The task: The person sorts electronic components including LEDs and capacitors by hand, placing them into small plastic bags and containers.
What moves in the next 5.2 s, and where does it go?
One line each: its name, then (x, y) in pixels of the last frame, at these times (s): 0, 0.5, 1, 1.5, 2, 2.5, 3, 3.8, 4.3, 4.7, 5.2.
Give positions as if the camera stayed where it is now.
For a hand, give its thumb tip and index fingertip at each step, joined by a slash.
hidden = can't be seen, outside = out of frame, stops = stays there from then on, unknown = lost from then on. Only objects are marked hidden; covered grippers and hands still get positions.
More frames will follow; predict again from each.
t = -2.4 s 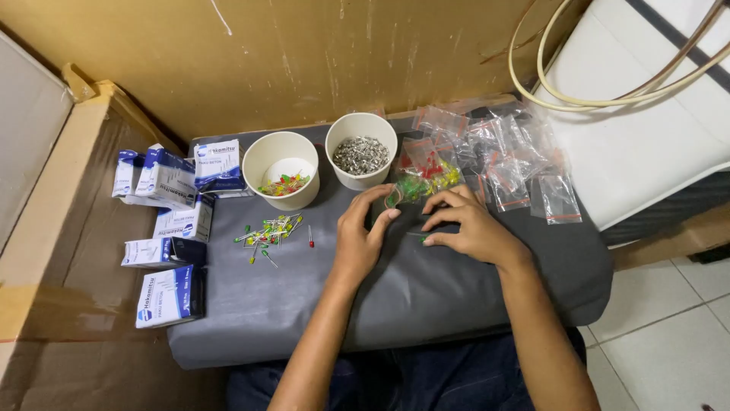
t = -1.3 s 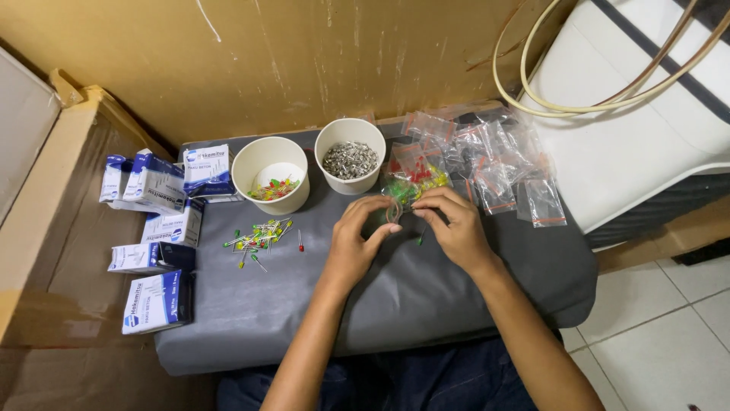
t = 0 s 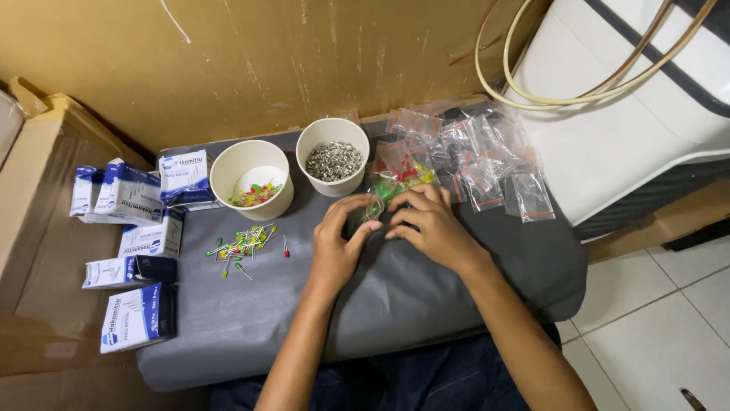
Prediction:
small zip bag of green LEDs: (374, 209) (369, 207) (370, 208) (382, 215) (382, 218) (382, 217) (387, 220) (384, 226) stops
left hand: (380, 222)/(370, 203) (377, 219)/(368, 202) (379, 221)/(369, 204) (390, 230)/(383, 209) (390, 231)/(384, 211) (371, 217)/(387, 205) (382, 218)/(389, 206) (382, 220)/(385, 219) (381, 222)/(384, 225) (385, 223)/(387, 223) (377, 220)/(384, 219)
right hand: (388, 233)/(392, 228) (390, 240)/(394, 236) (389, 237)/(396, 235) (400, 210)/(399, 208) (399, 210)/(397, 204) (392, 215)/(389, 213) (396, 205)/(394, 203) (389, 215)/(390, 215) (390, 219)/(392, 221) (390, 219)/(389, 222) (389, 219)/(389, 216)

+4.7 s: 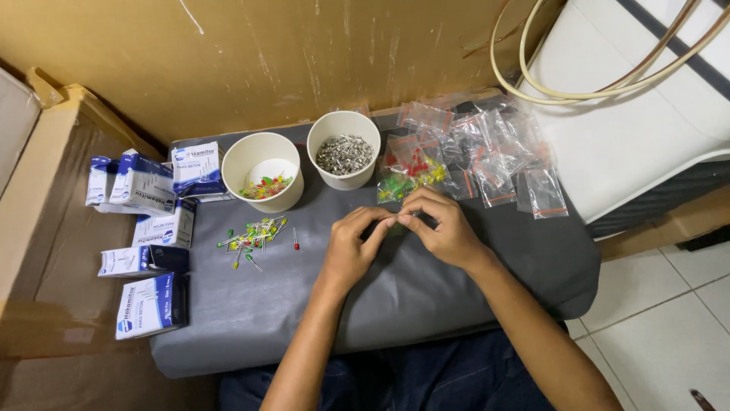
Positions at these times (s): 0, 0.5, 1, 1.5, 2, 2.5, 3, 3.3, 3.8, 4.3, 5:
small zip bag of green LEDs: (394, 224) (389, 220) (394, 198) (414, 176) (418, 171) (418, 169) (423, 163) stops
left hand: (393, 220)/(396, 219) (385, 216)/(393, 215) (397, 211)/(394, 192) (427, 190)/(409, 166) (422, 176)/(419, 159) (426, 174)/(427, 165) (426, 172)/(427, 154) (417, 183)/(415, 167) (284, 237)/(281, 221) (239, 255)/(236, 241) (250, 244)/(249, 237)
right hand: (399, 215)/(398, 218) (398, 215)/(398, 212) (409, 195)/(407, 194) (435, 184)/(435, 151) (437, 166)/(436, 155) (438, 170)/(429, 162) (447, 158)/(438, 151) (442, 158)/(440, 150) (333, 202)/(326, 193) (265, 244)/(255, 230) (268, 239)/(266, 234)

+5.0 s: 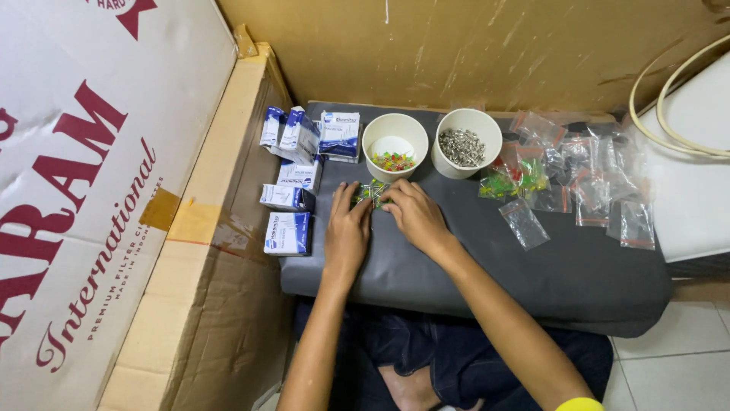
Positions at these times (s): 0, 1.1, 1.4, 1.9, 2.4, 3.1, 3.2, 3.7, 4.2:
yellow LED: hidden hidden hidden hidden hidden (427, 215) (443, 214) (480, 219) (481, 223)
yellow LED: hidden hidden hidden hidden (395, 207) (441, 206) (457, 211) (485, 223) (486, 221)
left hand: (372, 208)/(371, 201) (376, 207)/(370, 204) (376, 207)/(370, 203) (376, 208)/(371, 204) (377, 208)/(372, 204) (430, 225)/(426, 218) (446, 222)/(442, 216) (487, 226)/(482, 220) (487, 226)/(483, 217)
right hand: (385, 207)/(384, 202) (400, 198)/(394, 190) (394, 199)/(393, 194) (404, 194)/(397, 188) (399, 199)/(400, 199) (454, 213)/(452, 209) (472, 217)/(468, 211) (510, 222)/(501, 219) (513, 215)/(501, 211)

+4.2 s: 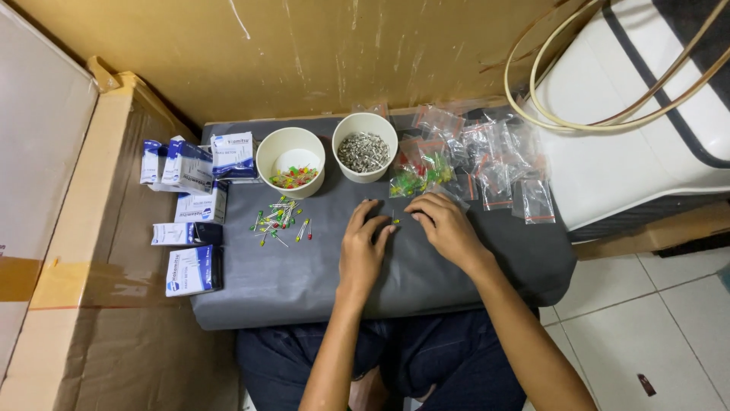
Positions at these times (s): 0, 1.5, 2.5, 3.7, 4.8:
left hand: (393, 227)/(388, 219) (261, 244)/(256, 237) (261, 232)/(259, 225) (261, 231)/(261, 226) (370, 220)/(367, 221)
right hand: (416, 212)/(405, 210) (299, 220)/(291, 215) (300, 218)/(300, 217) (297, 218)/(295, 216) (411, 214)/(410, 207)

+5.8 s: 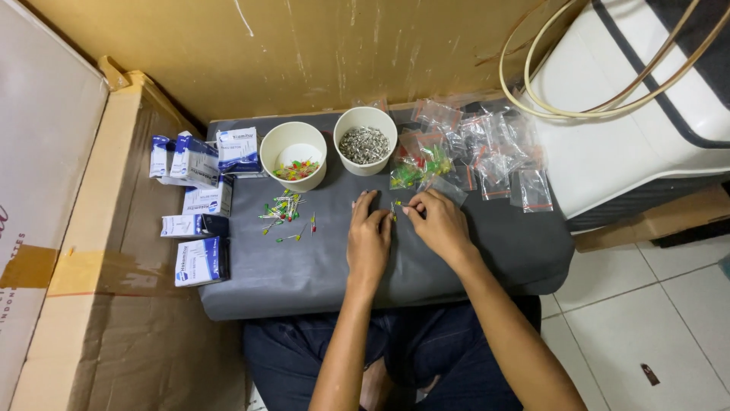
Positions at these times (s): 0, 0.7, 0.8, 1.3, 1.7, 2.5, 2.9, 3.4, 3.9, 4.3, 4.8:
yellow LED: hidden hidden hidden hidden hidden hidden hidden hidden (292, 211) (292, 212) (336, 206)
left hand: (391, 215)/(390, 213) (337, 216)/(331, 209) (316, 218)/(310, 210) (275, 213)/(268, 204) (275, 213)/(273, 208) (272, 216)/(271, 205) (272, 218)/(270, 211) (274, 219)/(271, 212) (270, 214)/(267, 217) (265, 209)/(262, 211) (297, 217)/(294, 218)
right hand: (410, 212)/(411, 209) (362, 206)/(358, 194) (340, 211)/(333, 199) (295, 206)/(276, 200) (293, 212)/(287, 207) (288, 207)/(285, 204) (291, 210)/(284, 205) (295, 209)/(289, 203) (296, 209)/(291, 201) (293, 211)/(292, 203) (336, 208)/(340, 202)

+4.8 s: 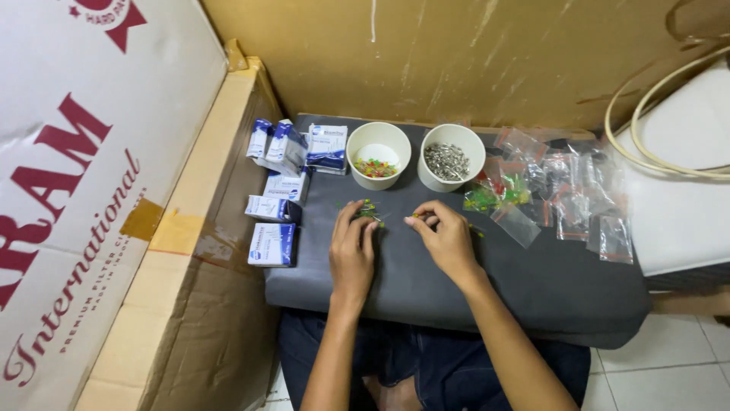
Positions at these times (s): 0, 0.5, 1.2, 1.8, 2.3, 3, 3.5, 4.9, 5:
yellow LED: (411, 218) (481, 234) (485, 232) (481, 230) stops
left hand: (375, 222)/(372, 222) (465, 235)/(461, 236) (468, 235)/(465, 232) (415, 234)/(412, 228) (356, 235)/(348, 227) (368, 232)/(361, 218) (361, 225)/(355, 214) (372, 230)/(368, 231) (371, 227)/(365, 228)
right hand: (410, 220)/(416, 214) (492, 238)/(493, 234) (493, 238)/(492, 232) (471, 230)/(471, 220) (393, 213)/(381, 202) (374, 213)/(366, 205) (380, 210)/(371, 203) (396, 227)/(393, 219) (397, 229)/(394, 221)

